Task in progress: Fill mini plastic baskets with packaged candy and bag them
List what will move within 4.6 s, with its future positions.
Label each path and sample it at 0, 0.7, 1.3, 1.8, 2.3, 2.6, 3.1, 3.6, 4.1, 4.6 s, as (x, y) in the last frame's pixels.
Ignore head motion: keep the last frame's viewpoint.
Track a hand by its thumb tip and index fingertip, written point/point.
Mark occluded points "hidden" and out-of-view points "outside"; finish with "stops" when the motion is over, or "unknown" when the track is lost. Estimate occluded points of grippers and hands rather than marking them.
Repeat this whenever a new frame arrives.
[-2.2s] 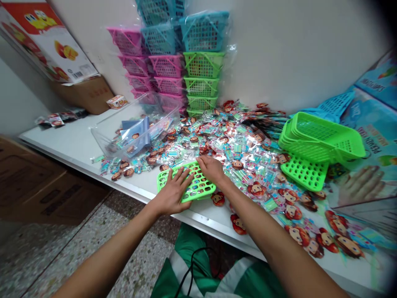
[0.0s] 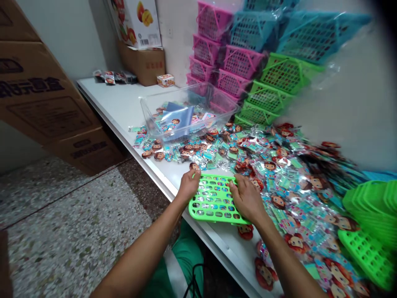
green plastic basket with perforated lid: (218, 199) (219, 196) (218, 198) (218, 198) (223, 200) (226, 199) (221, 203) (222, 202) (225, 199) (223, 206)
left hand: (201, 170)/(202, 175) (201, 171)/(200, 177) (196, 173)/(198, 176) (192, 185)/(195, 178) (197, 185)/(200, 178) (197, 184)/(198, 175) (203, 172)/(200, 178) (202, 174)/(205, 174) (224, 226)/(231, 196) (206, 183)/(207, 180)
right hand: (232, 184)/(234, 175) (235, 178)/(234, 179) (227, 172)/(228, 174) (227, 173)/(229, 181) (209, 169)/(210, 172) (231, 161)/(222, 162) (213, 175)/(223, 185) (236, 177)/(237, 187) (245, 191)/(246, 179) (255, 196)/(249, 196)

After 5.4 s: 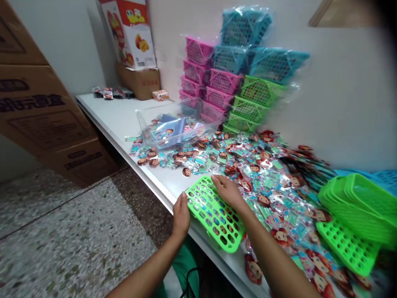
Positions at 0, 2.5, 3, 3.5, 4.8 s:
clear plastic bag: hidden (173, 119) (181, 122) (193, 126) (174, 165)
left hand: (186, 194)/(193, 196) (171, 107)/(167, 105) unknown
right hand: (215, 179)/(213, 181) (274, 209)/(267, 202) (272, 215)/(264, 206) (255, 195)/(251, 180) (186, 146)/(185, 149)

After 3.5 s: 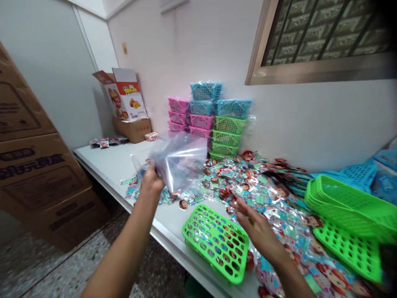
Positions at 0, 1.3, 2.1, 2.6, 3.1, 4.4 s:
clear plastic bag: (180, 162) (168, 199) (151, 154) (157, 151) hidden (172, 259)
left hand: (158, 155)/(165, 157) (150, 207)/(157, 207) (145, 147)/(146, 148) (162, 145)/(161, 147) unknown
right hand: (237, 212)/(235, 200) (175, 180)/(175, 183) (189, 161)/(188, 162) (168, 157)/(165, 151) (176, 158)/(180, 153) (206, 284)/(196, 273)

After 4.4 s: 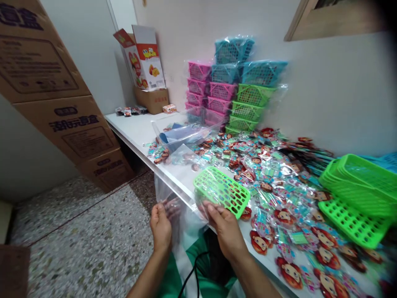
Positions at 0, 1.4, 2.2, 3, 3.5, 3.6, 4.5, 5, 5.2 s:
green plastic basket with perforated lid: (222, 191) (222, 191) (222, 191) (225, 199) (224, 203) (222, 204) (228, 206) (218, 214) (224, 216)
clear plastic bag: (185, 192) (185, 206) (169, 205) (158, 188) (172, 193) (170, 192) (169, 189) (207, 174) (205, 175)
left hand: (163, 204)/(167, 202) (175, 210)/(175, 220) (153, 196)/(154, 193) (157, 191)/(156, 194) (190, 202)/(193, 198) (191, 200)/(192, 197) (192, 188)/(193, 190) (208, 175)/(207, 179) (206, 179)/(206, 182)
right hand: (210, 206)/(203, 202) (209, 215)/(221, 229) (192, 210)/(201, 226) (221, 178)/(224, 175) (218, 176)/(216, 176) (218, 176)/(214, 177) (226, 178)/(215, 177) (235, 193)/(208, 179) (237, 192)/(215, 179)

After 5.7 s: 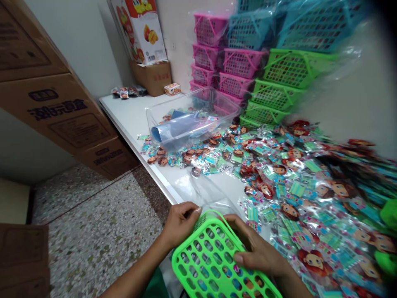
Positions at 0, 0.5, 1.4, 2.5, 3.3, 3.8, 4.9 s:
green plastic basket with perforated lid: (220, 265) (210, 254) (217, 258) (232, 276) (237, 265) (241, 258) (242, 248)
clear plastic bag: (205, 199) (206, 198) (202, 200) (211, 207) (206, 200) (207, 199) (200, 197)
left hand: (200, 209)/(201, 217) (198, 205)/(197, 215) (196, 229)/(202, 220) (189, 239)/(188, 250) (190, 230)/(193, 228) (195, 229)/(197, 225) (193, 232)/(195, 230)
right hand: (240, 261)/(221, 222) (231, 268)/(221, 225) (236, 252)/(246, 208) (257, 272)/(241, 237) (251, 240)/(241, 219) (244, 218)/(238, 214) (231, 196)/(229, 199)

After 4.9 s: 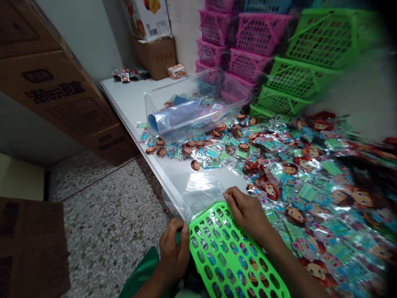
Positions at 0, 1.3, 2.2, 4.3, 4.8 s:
green plastic basket with perforated lid: (234, 257) (207, 272) outside outside outside
clear plastic bag: (195, 195) (201, 203) (211, 239) (198, 268) (199, 268)
left hand: (184, 231)/(187, 229) (184, 233)/(199, 227) (161, 297)/outside (172, 269)/(183, 249) outside/(183, 271)
right hand: (230, 197)/(227, 199) (233, 259)/(239, 247) unknown

